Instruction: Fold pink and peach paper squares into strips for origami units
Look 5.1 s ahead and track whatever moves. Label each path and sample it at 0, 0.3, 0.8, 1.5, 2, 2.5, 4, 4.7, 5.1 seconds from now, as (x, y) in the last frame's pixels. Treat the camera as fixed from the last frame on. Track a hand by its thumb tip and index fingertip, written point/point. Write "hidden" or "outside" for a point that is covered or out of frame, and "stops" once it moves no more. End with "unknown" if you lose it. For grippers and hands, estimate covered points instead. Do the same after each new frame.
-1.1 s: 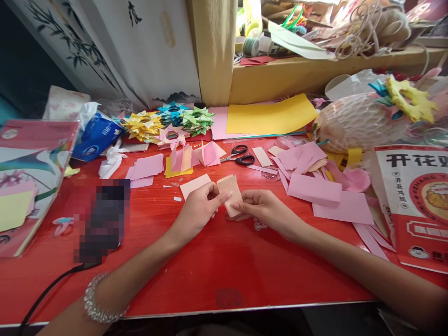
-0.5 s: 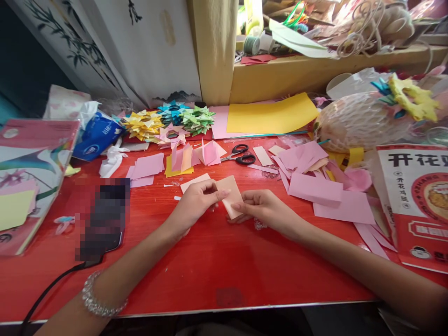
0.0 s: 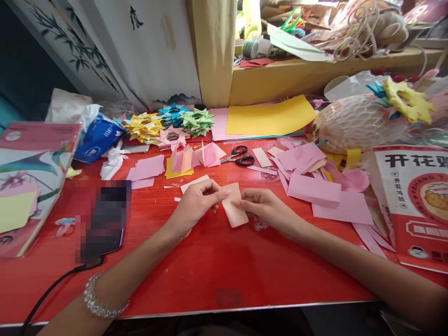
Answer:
peach paper square: (234, 204) (232, 211) (235, 217) (238, 213) (257, 183) (193, 151) (197, 155) stops
peach paper square: (194, 184) (194, 184) (194, 184) (194, 184) (194, 184) (194, 184) (227, 190) (239, 190) (233, 201)
left hand: (231, 190)/(221, 199) (230, 193)/(218, 203) (232, 196)/(225, 206) (238, 202)/(232, 213) (231, 193)/(227, 200) (187, 160)/(188, 154) (218, 183)/(214, 182) (236, 208)/(239, 209) (235, 195)/(234, 193)
right hand: (233, 201)/(236, 209) (232, 204)/(237, 213) (236, 196)/(240, 207) (243, 189)/(245, 199) (267, 161)/(269, 173) (254, 171)/(246, 178) (241, 187)/(237, 198) (240, 189)/(236, 199) (236, 192)/(236, 200)

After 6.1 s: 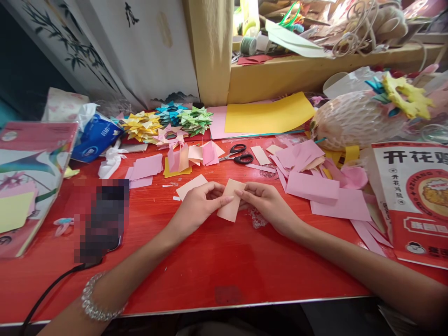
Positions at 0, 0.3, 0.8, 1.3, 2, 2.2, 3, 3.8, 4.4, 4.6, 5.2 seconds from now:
peach paper square: (231, 200) (232, 198) (230, 202) (233, 208) (239, 201) (248, 184) (187, 144) (194, 141) stops
peach paper square: (190, 186) (190, 186) (190, 186) (190, 186) (190, 186) (190, 186) (190, 186) (218, 201) (229, 186) (234, 183) (233, 186)
left hand: (234, 196)/(231, 194) (235, 198)/(229, 200) (232, 194)/(229, 195) (232, 195)/(226, 202) (234, 199)/(230, 207) (231, 197)/(227, 206) (176, 156)/(177, 148) (219, 191)/(213, 183) (216, 185)/(221, 180) (220, 195)/(223, 190) (219, 195)/(232, 181)
right hand: (235, 190)/(240, 198) (238, 188)/(241, 197) (235, 193)/(238, 201) (236, 192)/(239, 203) (246, 177)/(248, 186) (257, 166)/(257, 174) (249, 170)/(245, 180) (234, 192)/(231, 191) (243, 182)/(239, 184) (252, 171)/(243, 177) (245, 182)/(235, 180)

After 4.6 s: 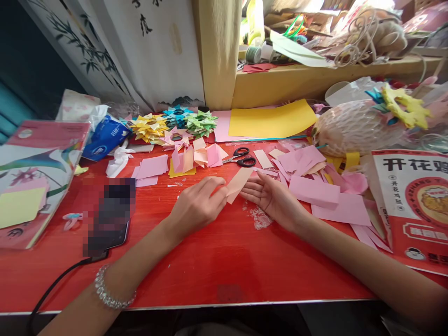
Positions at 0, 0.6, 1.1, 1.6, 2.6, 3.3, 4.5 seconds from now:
peach paper square: (238, 184) (237, 188) (244, 190) (238, 202) (240, 205) (236, 199) (232, 191)
left hand: (224, 195)/(227, 191) (223, 196)/(236, 183) (241, 213)/(244, 189) (238, 197)/(235, 191) (240, 198)/(236, 197) (235, 194)/(232, 194) (229, 188)/(227, 189)
right hand: (255, 174)/(246, 179) (248, 184)/(239, 181) (250, 182)/(245, 184) (244, 190)/(237, 192) (246, 185)/(241, 188) (239, 196)/(229, 194) (232, 208)/(228, 199)

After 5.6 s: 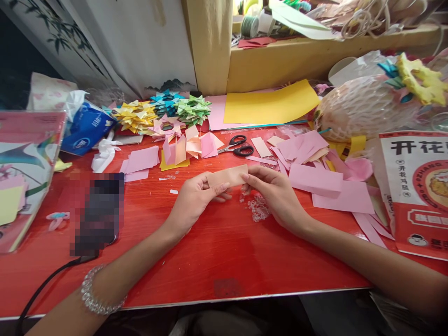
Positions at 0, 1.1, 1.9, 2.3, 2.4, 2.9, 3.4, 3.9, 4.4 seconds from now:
peach paper square: (228, 177) (224, 203) (222, 219) (221, 220) (208, 197) (228, 219) (234, 209) (219, 191) (168, 141)
left hand: (231, 182)/(228, 185) (234, 188)/(231, 193) (228, 189)/(228, 197) (225, 186)/(223, 193) (210, 170)/(209, 178) (217, 180)/(219, 189) (199, 161)/(206, 165) (165, 159)/(163, 143) (153, 151)/(154, 137)
right hand: (245, 174)/(241, 178) (235, 187)/(238, 198) (227, 202)/(225, 207) (224, 208)/(231, 220) (222, 215)/(229, 225) (225, 202)/(228, 207) (227, 198)/(238, 204) (220, 177)/(221, 172) (165, 132)/(168, 134)

